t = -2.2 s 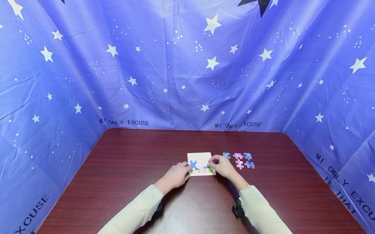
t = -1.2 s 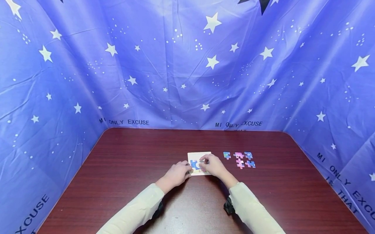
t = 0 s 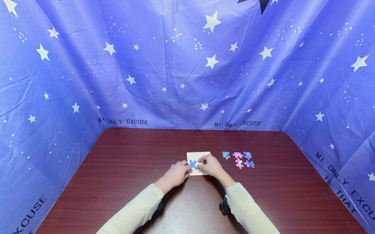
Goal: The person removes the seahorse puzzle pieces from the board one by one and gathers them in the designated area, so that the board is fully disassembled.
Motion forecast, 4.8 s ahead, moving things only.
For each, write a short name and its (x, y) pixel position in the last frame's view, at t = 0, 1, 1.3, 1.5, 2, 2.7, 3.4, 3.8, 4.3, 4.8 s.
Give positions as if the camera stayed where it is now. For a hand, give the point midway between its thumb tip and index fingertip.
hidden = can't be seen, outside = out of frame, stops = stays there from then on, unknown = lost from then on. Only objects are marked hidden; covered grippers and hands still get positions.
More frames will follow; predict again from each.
blue puzzle piece with a white patch: (194, 164) (194, 163) (193, 163) (192, 163) (193, 163) (196, 162) (199, 162) (202, 162) (207, 161) (211, 161)
right hand: (200, 165) (200, 163) (199, 163) (199, 162) (199, 162) (202, 162) (206, 162) (208, 162) (214, 161) (218, 161)

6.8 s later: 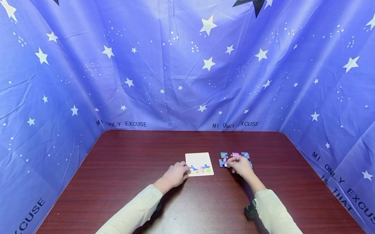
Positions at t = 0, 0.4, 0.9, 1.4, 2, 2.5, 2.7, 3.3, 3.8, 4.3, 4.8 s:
right hand: (231, 164) (233, 165) (234, 165) (233, 165) (231, 165) (230, 166) (230, 166) (231, 165) (231, 165) (228, 165) (222, 165)

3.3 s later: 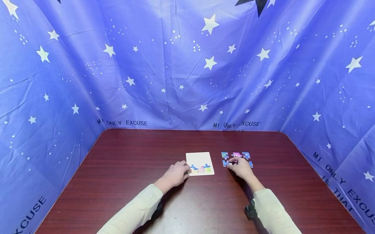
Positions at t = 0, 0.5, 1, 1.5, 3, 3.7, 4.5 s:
left hand: (192, 176) (192, 176) (192, 175) (193, 174) (203, 174) stops
right hand: (231, 165) (231, 165) (229, 164) (223, 165) (211, 171) stops

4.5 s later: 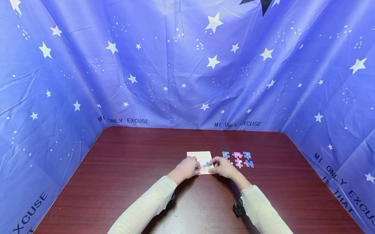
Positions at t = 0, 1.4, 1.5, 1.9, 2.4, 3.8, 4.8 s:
blue and yellow corner puzzle piece: (209, 166) (210, 166) (210, 166) (213, 166) (217, 166) (229, 168) (237, 170)
right hand: (212, 169) (213, 169) (214, 169) (217, 168) (220, 168) (233, 170) (241, 172)

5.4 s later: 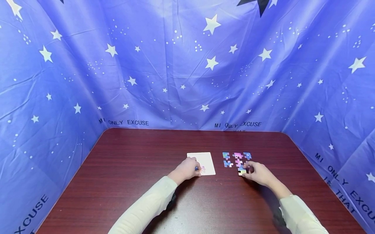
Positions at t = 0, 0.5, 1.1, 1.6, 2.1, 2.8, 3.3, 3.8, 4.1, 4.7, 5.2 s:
blue and yellow corner puzzle piece: (242, 171) (246, 172) (250, 174) stops
right hand: (246, 173) (250, 174) (254, 176) (256, 176) (258, 176) (257, 176) (256, 176) (253, 173) (248, 171) (234, 169) (222, 168)

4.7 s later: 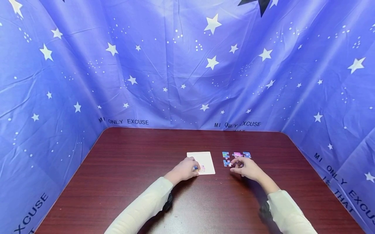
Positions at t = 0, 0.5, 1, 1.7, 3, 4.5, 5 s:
left hand: (202, 174) (201, 174) (200, 173) (194, 170) stops
right hand: (234, 168) (222, 167) (211, 168) (206, 168) stops

